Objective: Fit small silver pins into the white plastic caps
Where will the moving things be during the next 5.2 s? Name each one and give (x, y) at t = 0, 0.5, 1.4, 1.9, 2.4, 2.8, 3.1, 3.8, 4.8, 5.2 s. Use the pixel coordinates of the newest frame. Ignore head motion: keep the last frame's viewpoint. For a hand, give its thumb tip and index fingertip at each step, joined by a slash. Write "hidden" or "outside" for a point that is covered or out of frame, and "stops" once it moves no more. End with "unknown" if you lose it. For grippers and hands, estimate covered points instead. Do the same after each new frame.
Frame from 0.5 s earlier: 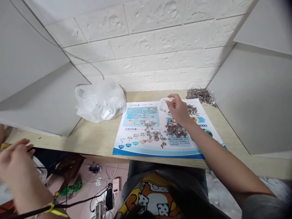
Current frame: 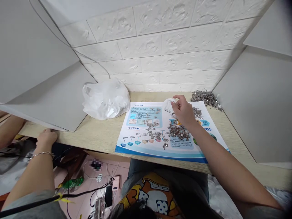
round white plastic cap: (170, 105) (169, 106) (165, 107) (166, 105) (171, 111) (172, 115) (172, 115) (172, 114) (172, 114) (170, 113)
right hand: (173, 104)/(173, 99) (173, 104)/(172, 99) (170, 104)/(169, 98) (171, 102)/(170, 96) (183, 95)/(174, 101) (173, 97)/(173, 108) (172, 99)/(173, 110) (170, 101)/(174, 110) (172, 101)/(176, 110) (172, 99)/(175, 108)

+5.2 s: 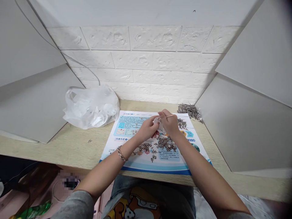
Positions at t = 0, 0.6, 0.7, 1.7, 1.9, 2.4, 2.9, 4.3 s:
round white plastic cap: (159, 125) (161, 119) (160, 121) (156, 117) (155, 117) (154, 117) (153, 115) (159, 121)
left hand: (158, 123)/(162, 119) (162, 127)/(159, 111) (162, 128)/(163, 120) (157, 120)/(160, 114) (157, 120)/(160, 115) (155, 119)/(157, 113) (154, 119)/(156, 116) (156, 124)/(162, 124)
right hand: (161, 112)/(163, 120) (161, 116)/(162, 110) (162, 114)/(162, 111) (158, 120)/(158, 121) (158, 119)/(158, 121) (159, 119)/(158, 120) (156, 119)/(155, 119) (163, 111)/(163, 116)

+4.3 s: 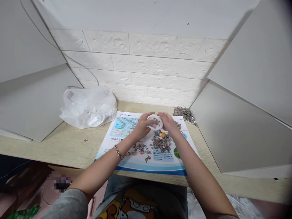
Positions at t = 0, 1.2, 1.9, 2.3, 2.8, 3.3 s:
left hand: (151, 125)/(157, 126) (148, 121)/(151, 113) (149, 122)/(150, 112) (150, 123)/(154, 116) (149, 125)/(153, 117) (149, 125)/(154, 119)
right hand: (158, 113)/(158, 117) (154, 119)/(153, 114) (154, 121)/(152, 118) (154, 120)/(151, 120) (155, 122)/(152, 121) (154, 124)/(152, 122)

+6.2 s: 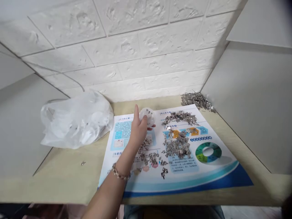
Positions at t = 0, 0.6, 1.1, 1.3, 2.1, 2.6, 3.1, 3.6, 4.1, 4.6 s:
round white plastic cap: (147, 117) (142, 115) (150, 118) (153, 121) (143, 117) (135, 116) (137, 119) stops
thin metal tool: hidden hidden (223, 99) (219, 102) (206, 110) (210, 110) (212, 111) (209, 110) (214, 111) hidden
left hand: (143, 115)/(132, 105) (143, 115)/(131, 103) (152, 118)/(151, 107) (158, 123)/(155, 110) (143, 115)/(143, 112) (136, 115)/(135, 110) (135, 117)/(132, 109) (136, 117)/(133, 110) stops

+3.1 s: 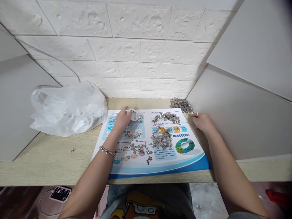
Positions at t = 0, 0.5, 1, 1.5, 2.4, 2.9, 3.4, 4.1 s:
right hand: (194, 118)/(190, 116) (191, 117)/(190, 118) (196, 117)/(193, 116) (190, 114)/(187, 110) (182, 104)/(178, 104) (181, 103)/(179, 103) unknown

